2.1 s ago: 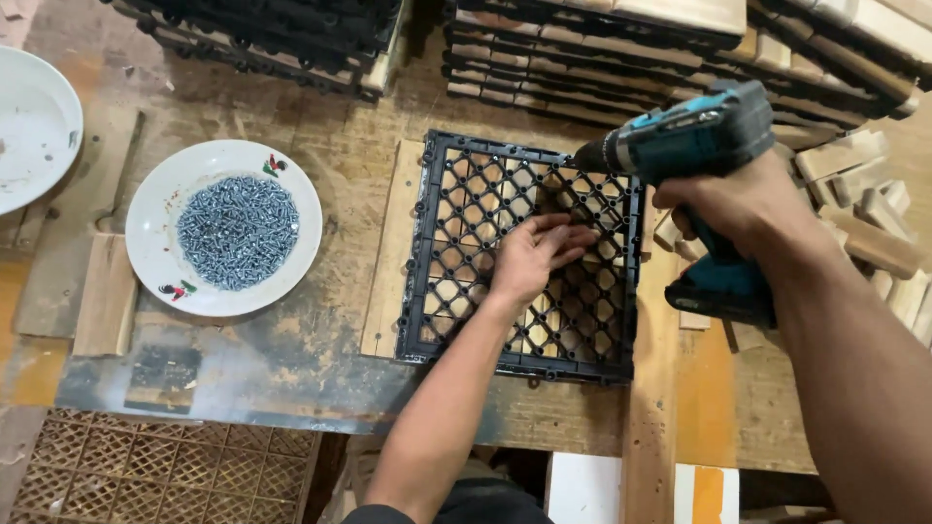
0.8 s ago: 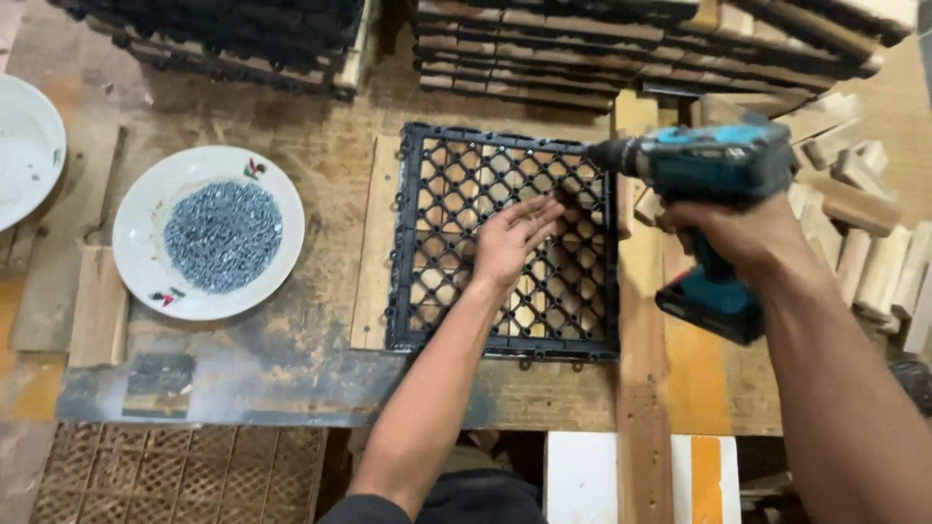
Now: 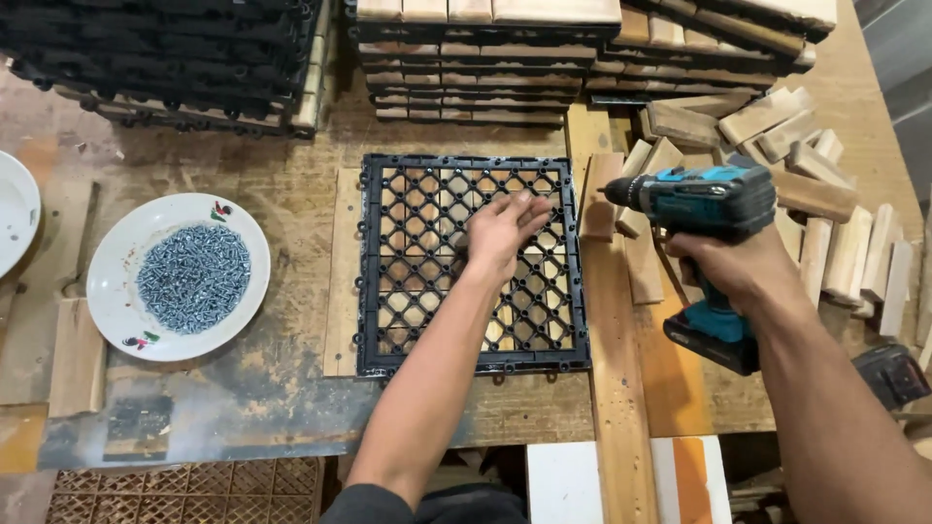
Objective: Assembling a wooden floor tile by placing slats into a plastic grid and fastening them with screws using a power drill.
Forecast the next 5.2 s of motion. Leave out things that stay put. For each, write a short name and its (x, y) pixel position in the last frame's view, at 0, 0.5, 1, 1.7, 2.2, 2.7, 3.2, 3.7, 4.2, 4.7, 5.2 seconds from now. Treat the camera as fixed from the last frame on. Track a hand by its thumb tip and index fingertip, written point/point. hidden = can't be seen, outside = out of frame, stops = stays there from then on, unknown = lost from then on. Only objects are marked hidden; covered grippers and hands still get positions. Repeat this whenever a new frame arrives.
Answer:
teal and black cordless drill: (699, 201) (699, 217) (675, 157) (603, 95) (614, 138) (704, 300) (691, 326) (710, 252) (654, 182) (622, 178) (711, 269)
left hand: (523, 198)/(530, 192) (549, 176)/(553, 184) (531, 192)/(530, 216) (563, 224)/(502, 183) (497, 192)/(502, 182) (549, 214)/(557, 212) (562, 225)/(572, 232) (542, 217)/(539, 222) (590, 257)/(515, 188) (588, 258)/(518, 189) (524, 243)/(532, 226)
right hand: (671, 248)/(675, 239) (659, 263)/(670, 273) (653, 219)/(649, 180) (609, 155)/(604, 147) (612, 194)/(625, 196) (646, 328)/(663, 341) (657, 342)/(669, 300) (664, 295)/(685, 274) (641, 239)/(640, 219) (619, 223)/(619, 202) (668, 313)/(686, 275)

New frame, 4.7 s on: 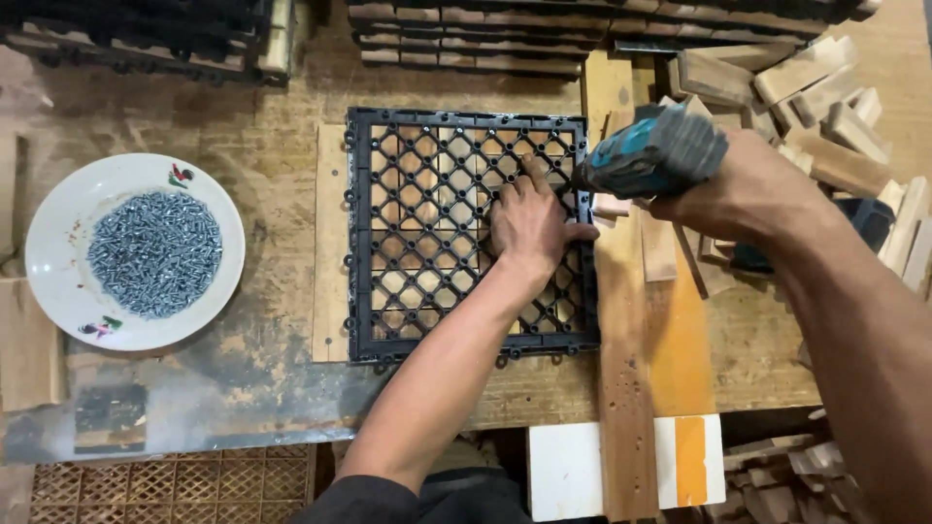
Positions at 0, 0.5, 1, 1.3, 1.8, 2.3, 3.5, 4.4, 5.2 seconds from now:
teal and black cordless drill: (655, 154) (750, 263) (751, 341) (751, 349) (744, 354) (731, 230) (713, 259) (740, 382) (727, 267)
left hand: (599, 234)/(524, 155) (535, 224)/(544, 203) (574, 225)/(574, 224) (573, 231)/(578, 234) (583, 252)/(587, 258) (591, 281)/(519, 210) (521, 251)/(521, 222) (573, 268)/(579, 260) (568, 295)/(570, 291)
right hand: (648, 207)/(648, 182) (696, 310)/(718, 267) (685, 368)/(695, 381) (684, 374)/(697, 374) (711, 405)/(734, 343) (697, 291)/(696, 273) (677, 316)/(685, 298) (675, 402)/(689, 397) (692, 324)/(701, 299)

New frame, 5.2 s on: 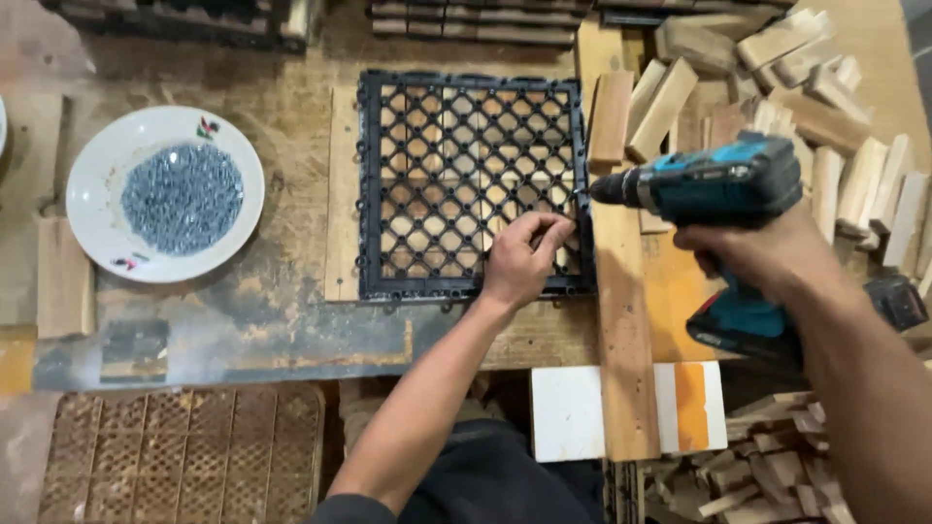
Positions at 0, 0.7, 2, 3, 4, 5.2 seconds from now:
teal and black cordless drill: (714, 183) (657, 125) (741, 286) (682, 236) (723, 347) (633, 237)
left hand: (567, 226)/(569, 228) (546, 208)/(546, 209) (512, 226)/(534, 215) (522, 216)/(532, 218) (538, 232)/(546, 236) (519, 234)/(486, 192)
right hand: (683, 240)/(692, 219) (674, 186)/(686, 187) (702, 329)/(715, 303) (670, 285)/(666, 228) (654, 358)/(668, 363) (638, 289)/(627, 243)

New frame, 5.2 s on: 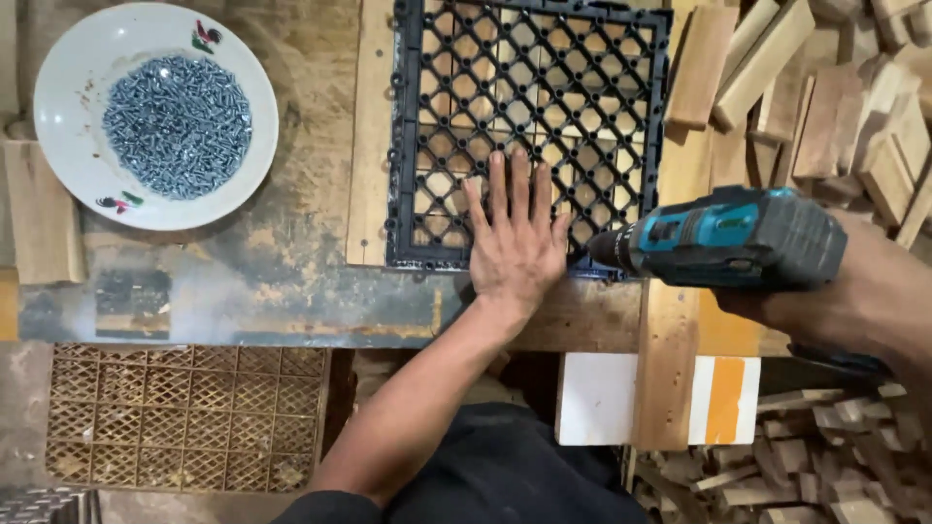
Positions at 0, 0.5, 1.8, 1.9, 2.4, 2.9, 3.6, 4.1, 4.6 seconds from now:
teal and black cordless drill: (728, 242) (698, 268) (755, 360) (747, 351) (730, 357) (754, 289) (680, 247) (671, 255) (691, 272)
left hand: (574, 214)/(542, 161) (568, 211)/(541, 155) (486, 209)/(499, 204) (513, 211)/(519, 214) (544, 236)/(550, 251) (540, 191)/(474, 129) (534, 194)/(476, 136) (229, 135)/(182, 115) (202, 146)/(197, 155)
right hand: (728, 305)/(716, 245) (708, 307)/(679, 267) (702, 377)/(712, 334) (691, 365)/(703, 335) (682, 396)/(726, 317) (700, 315)/(736, 278) (628, 299)/(657, 211) (630, 316)/(658, 227) (647, 333)/(675, 202)

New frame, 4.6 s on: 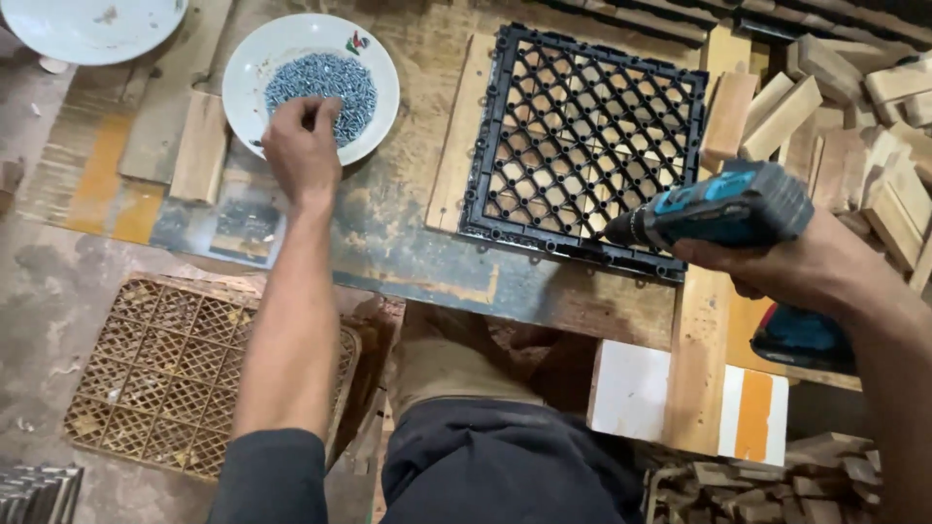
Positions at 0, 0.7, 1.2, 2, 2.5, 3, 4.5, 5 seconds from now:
teal and black cordless drill: (721, 210) (745, 254) (731, 292) (680, 198) (667, 181) (661, 187) (654, 229) (598, 165)
left hand: (336, 100)/(329, 107) (545, 171)/(558, 177) (557, 202)/(569, 208) (561, 166)/(532, 115) (563, 167)/(528, 118) (403, 99)/(379, 93) (461, 162)/(484, 181) (476, 205)/(465, 183)
right hand: (683, 254)/(708, 162) (686, 273)/(698, 271) (680, 325)/(696, 230) (638, 241)/(653, 202) (630, 230)/(644, 164) (630, 240)/(637, 162) (621, 272)/(626, 208) (569, 206)/(574, 164)

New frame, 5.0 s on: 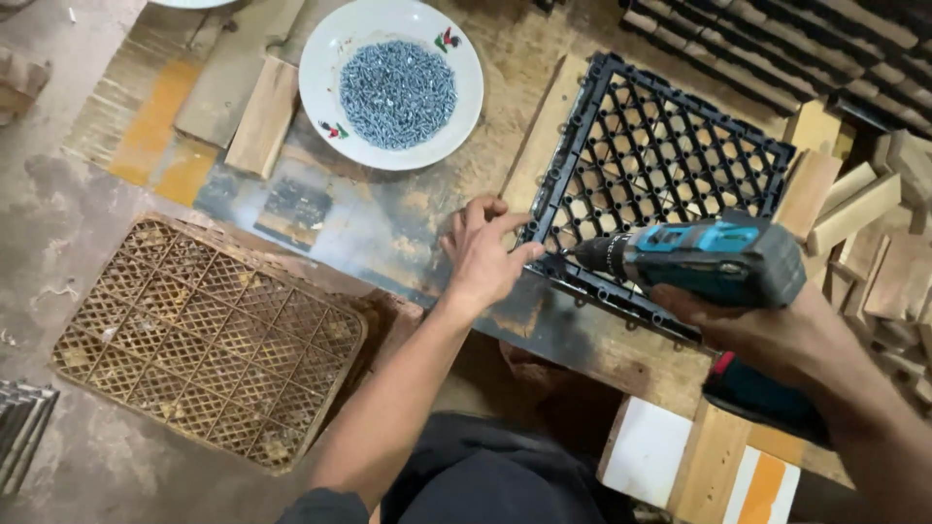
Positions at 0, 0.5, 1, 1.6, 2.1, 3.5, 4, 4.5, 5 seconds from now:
teal and black cordless drill: (706, 261) (682, 225) (674, 266) (782, 290) (749, 303) (716, 320) (742, 231) (698, 188) (684, 148)
left hand: (543, 248)/(533, 221) (541, 248)/(533, 223) (534, 230)/(521, 227) (398, 113)/(394, 116) (410, 112)/(404, 105) (550, 201)/(563, 200) (555, 209)/(521, 171) (548, 197)/(530, 176) (550, 198)/(539, 199)
right hand: (667, 295)/(676, 249) (647, 278)/(644, 221) (646, 318)/(653, 260) (733, 313)/(770, 270) (701, 320)/(725, 285) (683, 358)/(693, 256) (695, 262)/(717, 237) (649, 222)/(659, 172) (645, 205)/(638, 175)

